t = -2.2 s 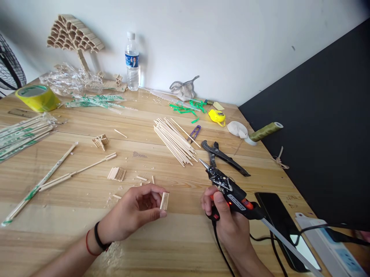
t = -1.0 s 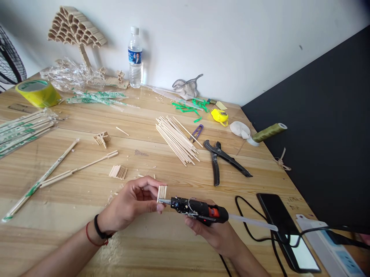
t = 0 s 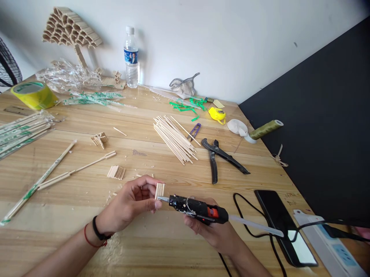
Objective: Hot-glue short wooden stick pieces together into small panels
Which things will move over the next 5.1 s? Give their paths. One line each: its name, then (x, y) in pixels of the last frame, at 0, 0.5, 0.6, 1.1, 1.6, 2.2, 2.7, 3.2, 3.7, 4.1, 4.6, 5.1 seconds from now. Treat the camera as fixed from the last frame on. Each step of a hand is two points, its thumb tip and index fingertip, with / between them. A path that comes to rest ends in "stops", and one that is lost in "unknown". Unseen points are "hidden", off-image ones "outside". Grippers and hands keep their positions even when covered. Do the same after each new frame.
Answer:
right hand: (182, 216)/(190, 225) (184, 210)/(185, 216) (182, 210)/(185, 216) (182, 216)/(191, 225) (182, 215)/(190, 224) (185, 218)/(191, 227) (184, 219)/(188, 225) (183, 217)/(190, 225) (182, 210)/(188, 219) (183, 213)/(190, 224) (182, 214)/(191, 224) (183, 209)/(191, 220)

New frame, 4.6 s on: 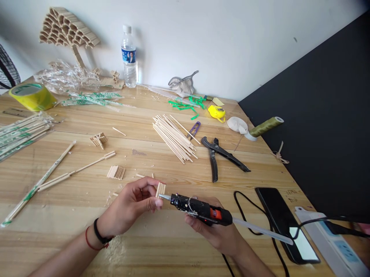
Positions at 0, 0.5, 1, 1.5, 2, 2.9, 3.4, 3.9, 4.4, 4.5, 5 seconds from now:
black hot glue gun: (201, 209) (201, 204) (200, 207) (202, 207) (202, 204) (201, 206) (200, 206) (199, 205) (197, 206) (197, 206) (245, 187)
small wooden stick panel: (161, 190) (161, 190) (161, 191) (160, 190) (160, 189) (161, 190) (161, 191) (162, 192) (164, 197) (164, 197) (165, 201)
left hand: (165, 199)/(164, 187) (164, 199)/(164, 187) (165, 200)/(164, 188) (164, 199)/(163, 188) (164, 196)/(162, 188) (166, 198)/(165, 191) (166, 198)/(165, 191) (167, 198)/(165, 192) (169, 203)/(168, 196) (169, 204)/(168, 195) (170, 213)/(170, 197)
right hand: (182, 213)/(191, 223) (183, 208)/(191, 219) (181, 210)/(191, 221) (183, 210)/(194, 221) (184, 207)/(194, 219) (183, 208)/(194, 221) (182, 209)/(193, 220) (181, 208)/(187, 216) (180, 208)/(184, 215) (181, 209)/(183, 214) (223, 184)/(215, 197)

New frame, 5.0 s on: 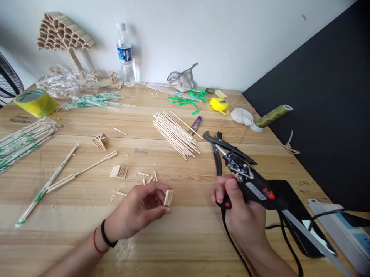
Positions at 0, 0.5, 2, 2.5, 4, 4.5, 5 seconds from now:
black hot glue gun: (250, 181) (243, 178) (209, 207) (207, 202) (204, 203) stops
small wooden stick panel: (168, 198) (166, 194) stops
left hand: (173, 210)/(173, 194) (170, 203)/(169, 188) (166, 205)/(165, 188) (168, 204)/(168, 186) stops
right hand: (226, 178)/(218, 192) (223, 176)/(215, 190) (193, 211)/(202, 223) (188, 206)/(195, 218) (187, 206)/(194, 216) (188, 205)/(195, 216) (188, 205)/(198, 217)

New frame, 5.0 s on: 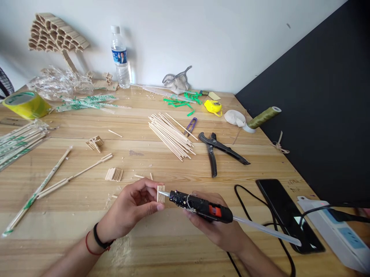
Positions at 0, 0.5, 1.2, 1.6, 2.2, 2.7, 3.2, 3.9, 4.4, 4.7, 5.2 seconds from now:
black hot glue gun: (201, 206) (200, 206) (202, 207) (201, 209) (202, 209) (199, 207) (202, 204) (210, 196) (185, 179) stops
small wooden stick panel: (161, 194) (161, 193) (161, 194) (162, 195) (162, 195) (160, 192) (160, 193) (160, 193) (174, 223) (168, 220) (167, 223)
left hand: (165, 205)/(165, 188) (165, 205)/(165, 188) (165, 205)/(167, 189) (164, 205)/(166, 187) (164, 206)/(166, 187) (163, 204)/(165, 185) (163, 204)/(166, 187) (164, 206)/(166, 190) (171, 226)/(180, 217) (165, 223)/(174, 210) (161, 223)/(169, 218)
right hand: (184, 207)/(193, 219) (184, 208)/(193, 219) (185, 209)/(195, 221) (184, 211)/(193, 222) (185, 212)/(190, 221) (183, 212)/(193, 223) (183, 206)/(191, 217) (189, 198)/(197, 208) (192, 189)/(189, 180) (193, 190)/(190, 177) (178, 238)/(174, 228)

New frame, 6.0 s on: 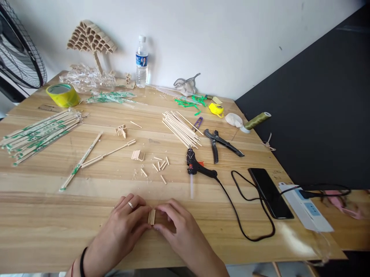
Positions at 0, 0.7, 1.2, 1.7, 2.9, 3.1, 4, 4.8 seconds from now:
small wooden stick panel: (151, 217) (152, 217) (152, 216) (152, 216) (151, 216) (150, 217) (154, 185) (153, 195)
left hand: (147, 218)/(155, 214) (147, 215)/(152, 220) (148, 216)/(153, 212) (148, 215)/(152, 217) (145, 219)/(146, 221) (145, 219)/(151, 214) (149, 189)/(158, 182) (148, 201)/(155, 192)
right hand: (156, 227)/(152, 212) (157, 226)/(155, 217) (159, 226)/(158, 219) (157, 226)/(157, 219) (157, 226)/(155, 217) (164, 220)/(155, 208) (156, 180)/(157, 184) (161, 177)/(164, 185)

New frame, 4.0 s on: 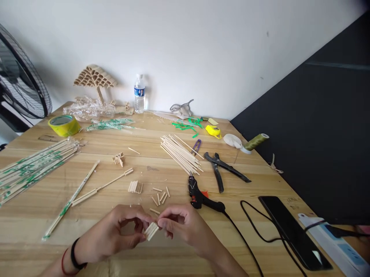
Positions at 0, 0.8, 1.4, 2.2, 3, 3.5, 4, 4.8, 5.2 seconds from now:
small wooden stick panel: (151, 231) (151, 246) (152, 246) (153, 256) (154, 253) (154, 255) (155, 252) (155, 253) (154, 246)
left hand: (146, 237)/(156, 226) (145, 256)/(153, 242) (143, 251)/(154, 243) (145, 265)/(155, 250) (146, 269)/(149, 255) (150, 266)/(147, 256) (148, 264)/(152, 248) (149, 264)/(153, 250) (150, 259)/(152, 244)
right hand: (154, 226)/(156, 229) (160, 221)/(164, 230) (177, 198)/(176, 207) (156, 233)/(156, 234) (154, 232)/(153, 238) (156, 233)/(152, 241) (165, 221)/(168, 237) (158, 232)/(156, 241) (167, 215)/(172, 233)

